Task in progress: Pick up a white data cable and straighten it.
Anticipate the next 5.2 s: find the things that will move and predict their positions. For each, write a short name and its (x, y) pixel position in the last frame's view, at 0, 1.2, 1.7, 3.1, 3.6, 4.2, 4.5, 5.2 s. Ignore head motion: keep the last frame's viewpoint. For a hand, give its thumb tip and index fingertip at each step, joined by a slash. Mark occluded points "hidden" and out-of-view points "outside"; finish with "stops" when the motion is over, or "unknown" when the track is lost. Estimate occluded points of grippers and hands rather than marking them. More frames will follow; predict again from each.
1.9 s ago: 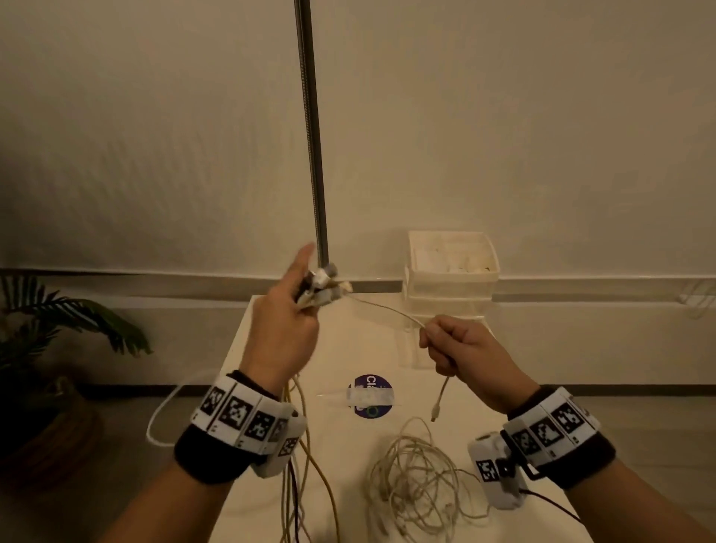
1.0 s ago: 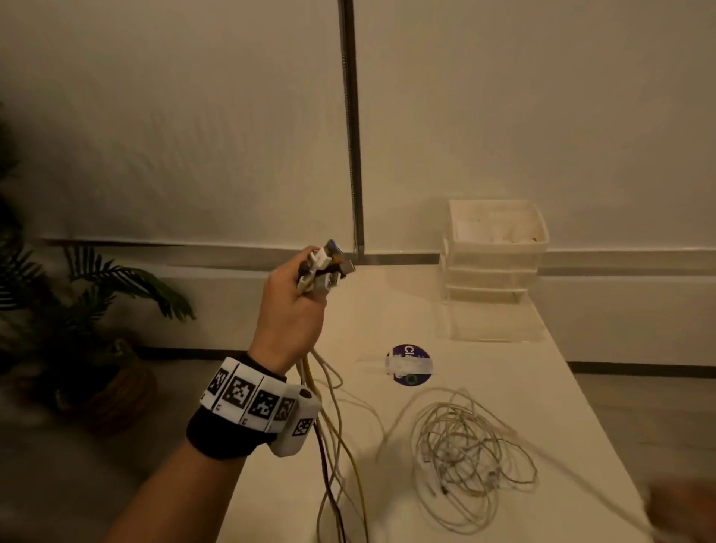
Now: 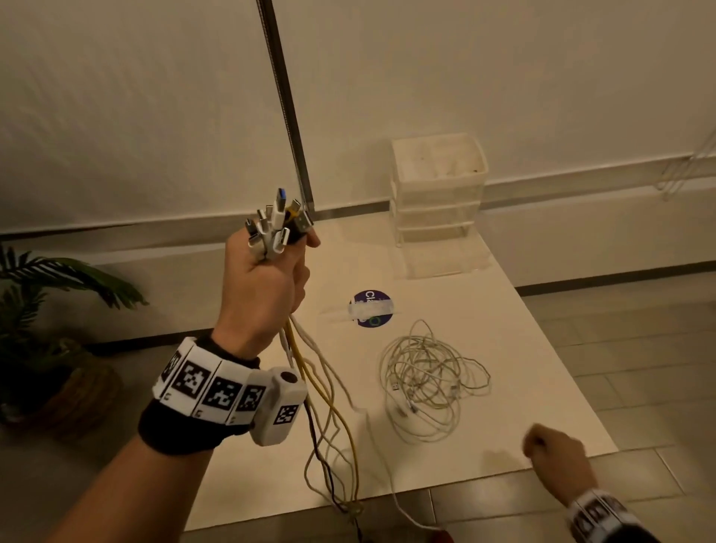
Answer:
bundle of assorted cables: hidden (331, 244) (353, 238) (393, 251) (249, 186) (398, 243) (294, 193) (378, 216)
white data cable: hidden (433, 293) (420, 271) (437, 306) (384, 219) (461, 287) (404, 222) (434, 267)

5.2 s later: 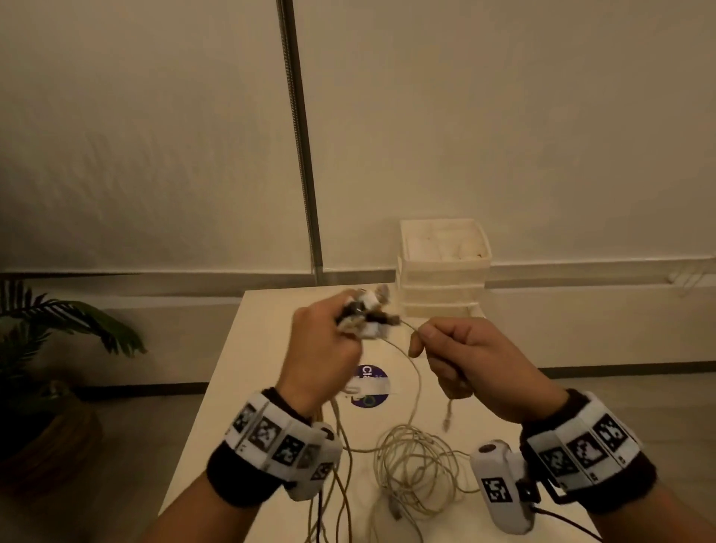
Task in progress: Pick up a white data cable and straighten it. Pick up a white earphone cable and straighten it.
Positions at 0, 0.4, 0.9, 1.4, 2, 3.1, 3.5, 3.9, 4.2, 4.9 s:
bundle of assorted cables: (366, 316) hidden hidden hidden (231, 379) (269, 363) (273, 366) (269, 366) (290, 330) (314, 279)
white data cable: (416, 375) hidden hidden hidden (332, 536) (350, 503) (351, 488) (345, 485) hidden hidden
white earphone cable: hidden hidden hidden hidden hidden (418, 447) (414, 478) (408, 462) (399, 401) (377, 423)

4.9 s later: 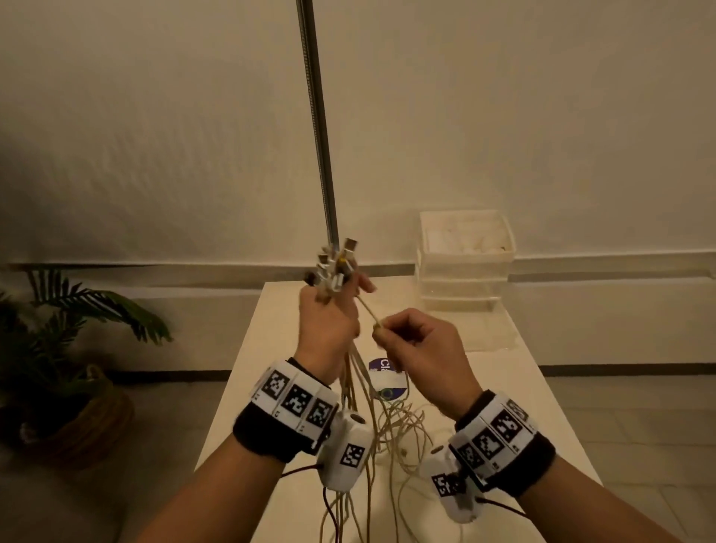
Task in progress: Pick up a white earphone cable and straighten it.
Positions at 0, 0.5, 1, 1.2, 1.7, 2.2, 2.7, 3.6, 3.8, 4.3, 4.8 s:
bundle of assorted cables: (333, 272) (308, 264) (412, 329) (384, 273) (347, 281) (414, 322) (335, 244) (317, 272) (351, 295) (390, 330) (426, 367)
white earphone cable: (397, 420) (420, 426) (434, 397) (422, 348) (402, 358) (429, 382) (401, 318) (407, 333) (415, 347) (429, 356) (421, 411)
left hand: (355, 259)/(376, 280) (339, 256)/(344, 280) (414, 337)/(421, 354) (387, 282)/(396, 301) (347, 284)/(353, 269) (406, 329)/(414, 332) (334, 265)/(352, 272) (307, 283)/(327, 290) (342, 303)/(360, 304) (379, 340)/(390, 345) (409, 377)/(417, 378)
right hand: (378, 333)/(378, 336) (416, 371)/(420, 394) (412, 339)/(407, 357) (413, 361)/(413, 374) (438, 358)/(430, 369) (424, 324)/(413, 333) (424, 367)/(423, 379) (459, 363)/(455, 380) (449, 360)/(442, 372) (444, 345)/(436, 357) (438, 332)/(428, 340)

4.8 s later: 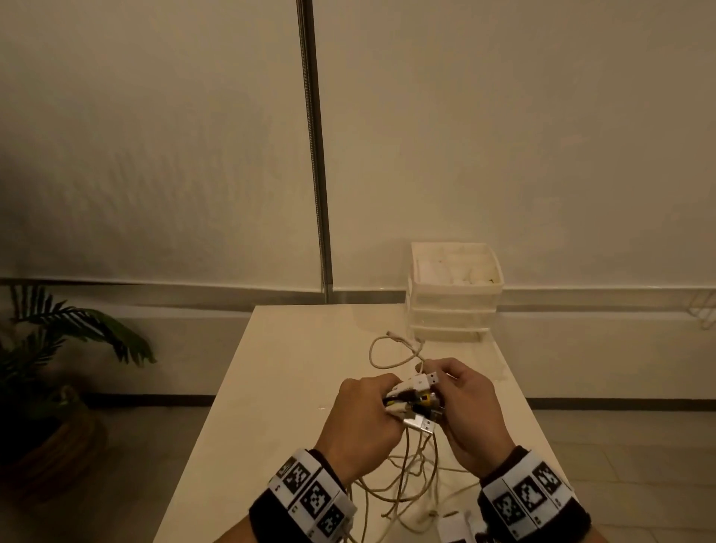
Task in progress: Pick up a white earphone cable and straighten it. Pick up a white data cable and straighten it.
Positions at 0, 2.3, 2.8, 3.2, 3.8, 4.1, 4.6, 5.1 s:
bundle of assorted cables: (414, 402) hidden (305, 406) (341, 375) (375, 372) (356, 363) (362, 356) (324, 332)
white data cable: hidden (458, 511) (433, 497) (451, 479) (410, 438) (403, 445) (402, 451) (411, 456)

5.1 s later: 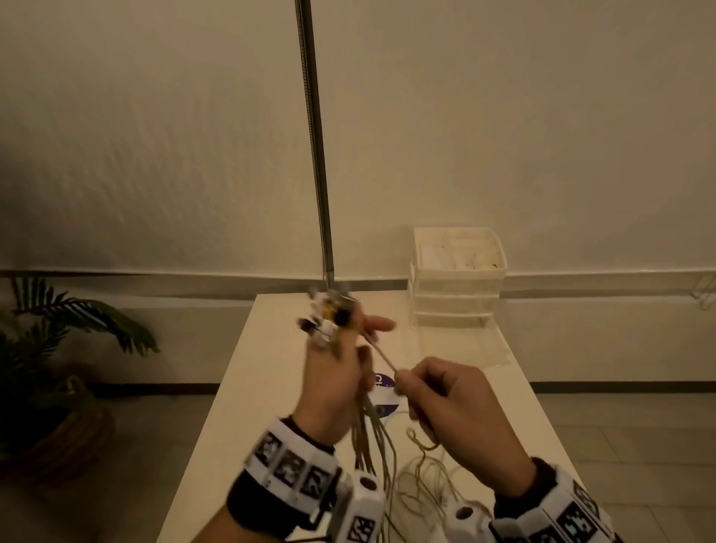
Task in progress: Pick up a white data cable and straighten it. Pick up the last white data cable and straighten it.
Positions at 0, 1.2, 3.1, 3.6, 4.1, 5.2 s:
bundle of assorted cables: (329, 317) (369, 343) hidden hidden hidden (318, 343)
white data cable: (420, 439) (451, 413) hidden hidden hidden hidden
white data cable: (433, 475) (433, 475) (433, 475) (433, 475) (433, 475) (439, 426)
left hand: (359, 305)/(386, 330) (357, 355)/(382, 354) unknown
right hand: (400, 374)/(403, 399) (427, 378)/(431, 410) unknown

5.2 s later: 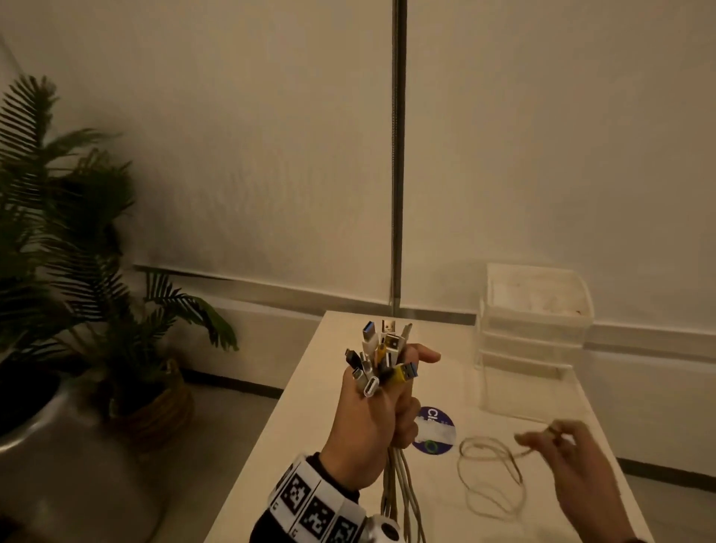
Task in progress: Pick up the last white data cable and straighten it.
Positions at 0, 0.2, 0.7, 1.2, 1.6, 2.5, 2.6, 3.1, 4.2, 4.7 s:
bundle of assorted cables: (380, 360) (403, 357) (415, 358) (430, 367) (333, 313) (444, 378) (404, 341) (422, 359) (376, 290) hidden
white data cable: (492, 470) (519, 429) (452, 437) (450, 454) (461, 444) (505, 514) (477, 430) (485, 420) (467, 409) hidden
left hand: (414, 353)/(435, 360) (437, 356)/(457, 357) (446, 363)/(454, 349) (470, 375)/(480, 375) (362, 299)/(371, 348) (425, 386)/(455, 398) (392, 358)/(420, 359) (416, 371)/(441, 366) (385, 299)/(384, 313) unknown
right hand: (530, 441)/(543, 438) (549, 383)/(560, 375) (483, 382)/(471, 371) (446, 403)/(437, 386) (469, 456)/(466, 481) (494, 427)/(481, 455) (504, 447)/(496, 478) (507, 435)/(500, 466) (535, 529)/outside unknown

